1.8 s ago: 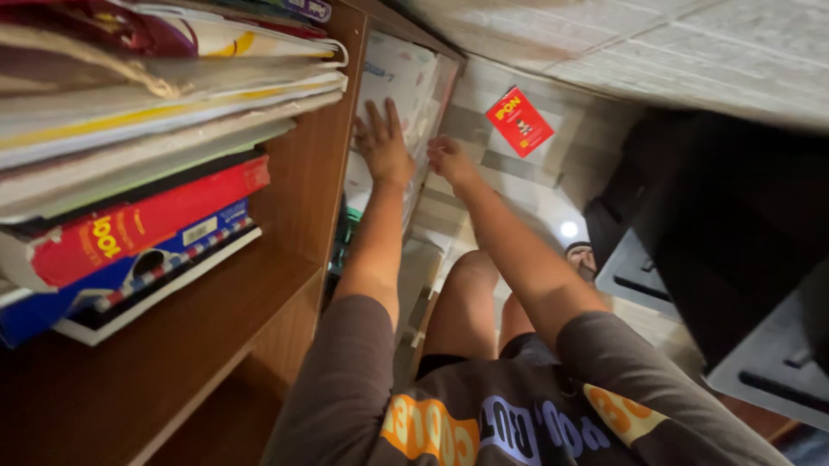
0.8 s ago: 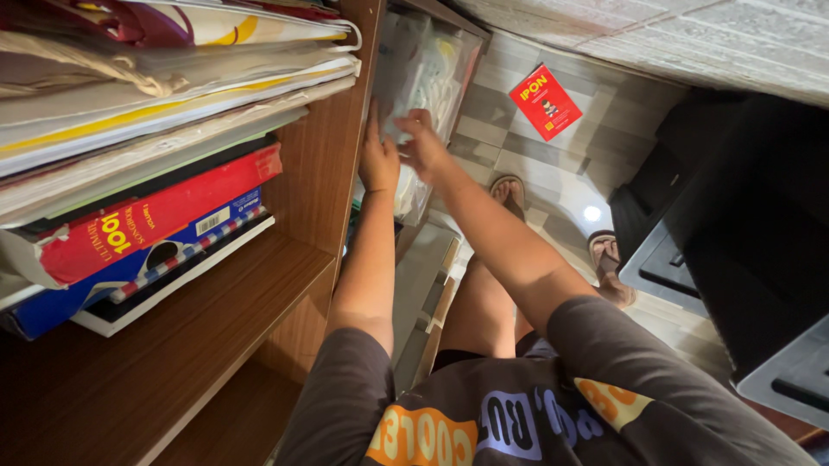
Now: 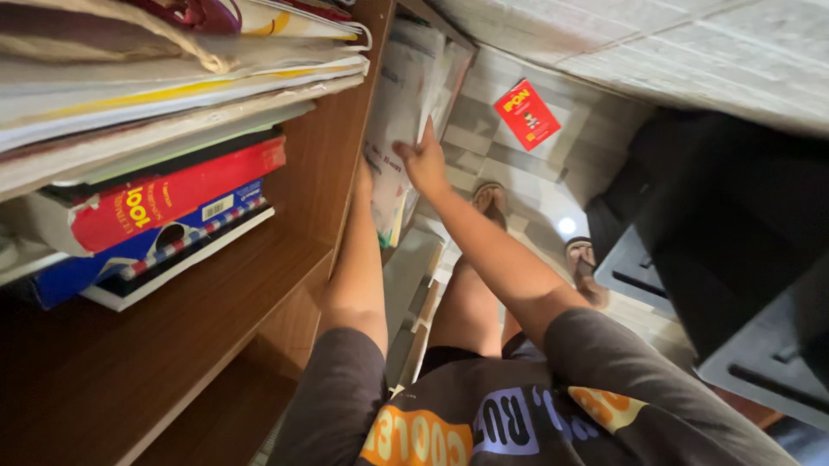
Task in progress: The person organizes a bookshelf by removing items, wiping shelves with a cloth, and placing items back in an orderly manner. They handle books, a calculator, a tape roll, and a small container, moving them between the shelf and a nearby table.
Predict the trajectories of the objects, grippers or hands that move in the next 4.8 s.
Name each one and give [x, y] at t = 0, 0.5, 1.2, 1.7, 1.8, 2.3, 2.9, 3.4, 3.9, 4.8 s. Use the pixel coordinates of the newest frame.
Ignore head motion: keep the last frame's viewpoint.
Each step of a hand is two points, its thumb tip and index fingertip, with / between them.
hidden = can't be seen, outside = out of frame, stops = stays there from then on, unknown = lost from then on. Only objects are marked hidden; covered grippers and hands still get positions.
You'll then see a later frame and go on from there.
green folder with stack of papers: [402, 129] [473, 170] outside outside outside outside outside outside stops
left hand: [365, 137]/[361, 132] [427, 150]/[427, 148] [536, 452]/[523, 401] outside outside outside outside outside outside outside
right hand: [397, 144]/[415, 111] [498, 202]/[506, 156] outside/[543, 445] outside outside outside outside outside outside outside

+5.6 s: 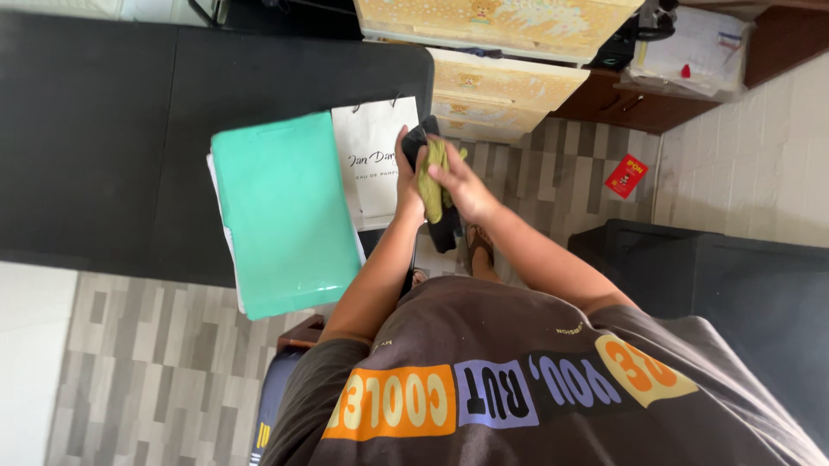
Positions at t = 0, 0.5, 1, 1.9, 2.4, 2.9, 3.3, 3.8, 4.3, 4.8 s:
olive green cloth: [435, 175] [428, 210] [362, 179] [386, 193] [374, 179] [556, 195] [621, 146] [674, 115] [664, 17] [670, 68]
long black case: [430, 185] [433, 220] [289, 222] stops
silver and black device: [654, 19] [654, 19] [654, 19] [654, 19] [654, 19] [654, 19] [654, 19] [654, 19] [658, 16] [677, 34]
left hand: [421, 148]/[405, 132] [404, 172]/[407, 171] [284, 178]/[233, 165] [396, 233]/[382, 209] [388, 208]/[378, 183] [498, 200]/[497, 175] [612, 154]/[609, 141] [674, 110]/[663, 112] [645, 36]/[623, 31] [657, 38]/[636, 37]
right hand: [429, 166]/[428, 139] [426, 203]/[426, 180] [359, 225]/[341, 198] [406, 204]/[392, 202] [381, 218]/[362, 204] [569, 191]/[578, 179] [658, 140]/[668, 123] [692, 111]/[691, 118] [657, 22]/[677, 20] [687, 49]/[688, 48]

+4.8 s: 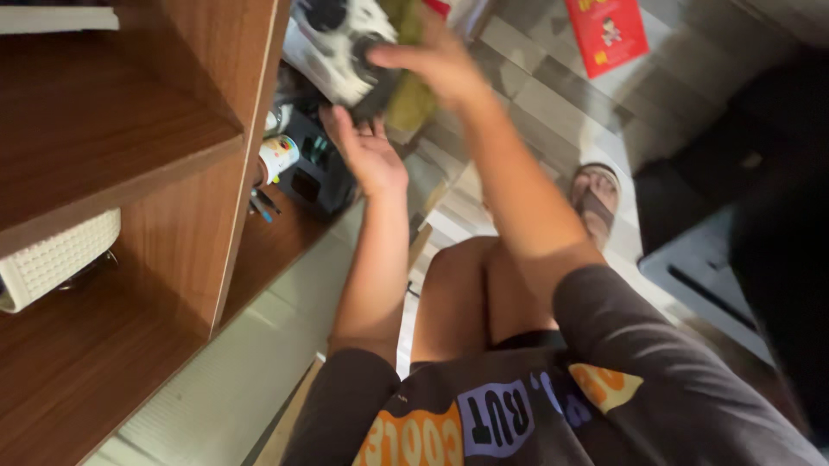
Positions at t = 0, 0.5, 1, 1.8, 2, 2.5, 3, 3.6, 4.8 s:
olive green cloth: [412, 84] [562, 199] [651, 296] outside hidden hidden outside outside [343, 131]
silver and black device: [343, 52] [472, 224] [545, 368] outside outside hidden hidden hidden hidden
left hand: [342, 113]/[334, 103] [479, 218]/[484, 184] [557, 336]/[568, 282] outside unknown
right hand: [382, 63]/[384, 13] [530, 276]/[571, 216] [599, 346]/[672, 265] unknown

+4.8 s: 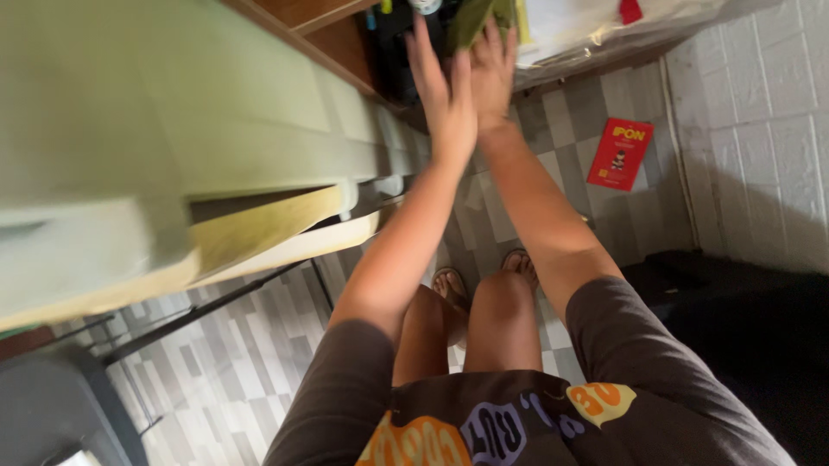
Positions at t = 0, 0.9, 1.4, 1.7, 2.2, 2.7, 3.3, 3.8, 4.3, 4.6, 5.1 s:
olive green cloth: [477, 21] [410, 43] [439, 49] [465, 112] [446, 463] outside [61, 455] outside [522, 352] [514, 147] [421, 44]
small container with brown top: hidden [434, 162] [450, 204] [452, 294] outside outside outside outside outside hidden hidden
black box with green cord: [402, 52] [455, 38] [435, 58] [457, 116] [414, 450] outside outside outside stops
left hand: [463, 58]/[423, 23] [448, 181]/[432, 180] [464, 221]/[446, 220] [470, 305]/[449, 299] outside outside outside outside outside [460, 349]/[460, 323] [453, 209]/[449, 191]
right hand: [444, 61]/[451, 36] [388, 90]/[384, 57] [432, 77]/[418, 65] [463, 157]/[442, 128] outside outside [53, 448]/[15, 443] outside [552, 338]/[530, 312] [519, 144]/[521, 129] [425, 58]/[442, 36]

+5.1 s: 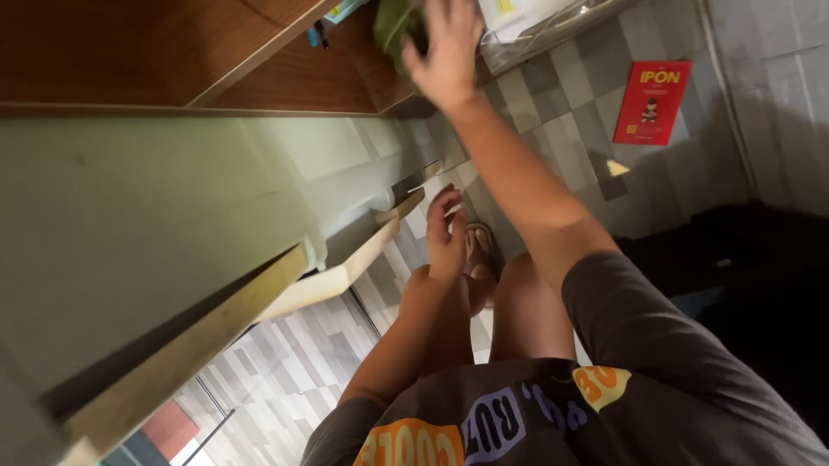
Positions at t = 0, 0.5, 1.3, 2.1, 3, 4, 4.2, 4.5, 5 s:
olive green cloth: [399, 28] [403, 49] hidden [382, 49] [446, 186] outside outside outside [592, 408]
glue bottle with orange cap: hidden [408, 4] [456, 198] [448, 221] [452, 268] outside outside outside outside
left hand: [462, 211]/[455, 192] [458, 149]/[432, 127] [468, 215]/[464, 202] [460, 235]/[455, 223] [474, 281]/[462, 250] outside outside outside [522, 457]/[510, 386]
right hand: [406, 44]/[421, 14] [418, 37]/[425, 4] [403, 26]/outside [391, 68]/[381, 42] [459, 178]/[445, 163] [100, 51]/outside outside [183, 37]/outside [592, 363]/[581, 330]

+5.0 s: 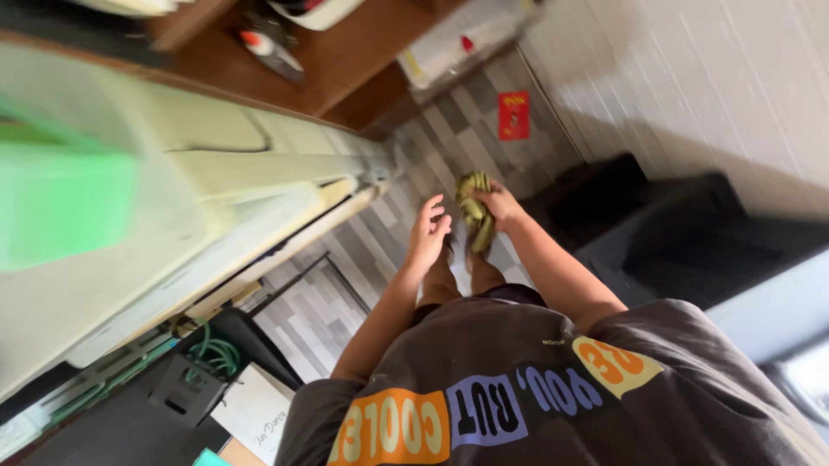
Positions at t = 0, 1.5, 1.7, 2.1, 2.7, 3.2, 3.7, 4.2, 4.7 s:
olive green cloth: [475, 210] [479, 99] [466, 79] [469, 82] [510, 192] [481, 253] [448, 319] [414, 390] [314, 454]
clear plastic document envelope with red clasp: [464, 45] [464, 45] [447, 54] [455, 50] [533, 148] [501, 320] [465, 432] outside outside
left hand: [448, 217]/[440, 197] [453, 217]/[452, 210] [449, 215]/[448, 210] [454, 216]/[453, 210] [442, 245]/[444, 237] [422, 302]/[429, 285] [449, 448]/[444, 414] outside outside
right hand: [469, 187]/[465, 181] [486, 77]/[493, 81] [481, 50]/[483, 59] [486, 48]/[485, 50] [517, 149]/[515, 148] [578, 281]/[562, 268] [517, 332]/[501, 319] [399, 386]/[399, 383] [289, 449]/[288, 445]

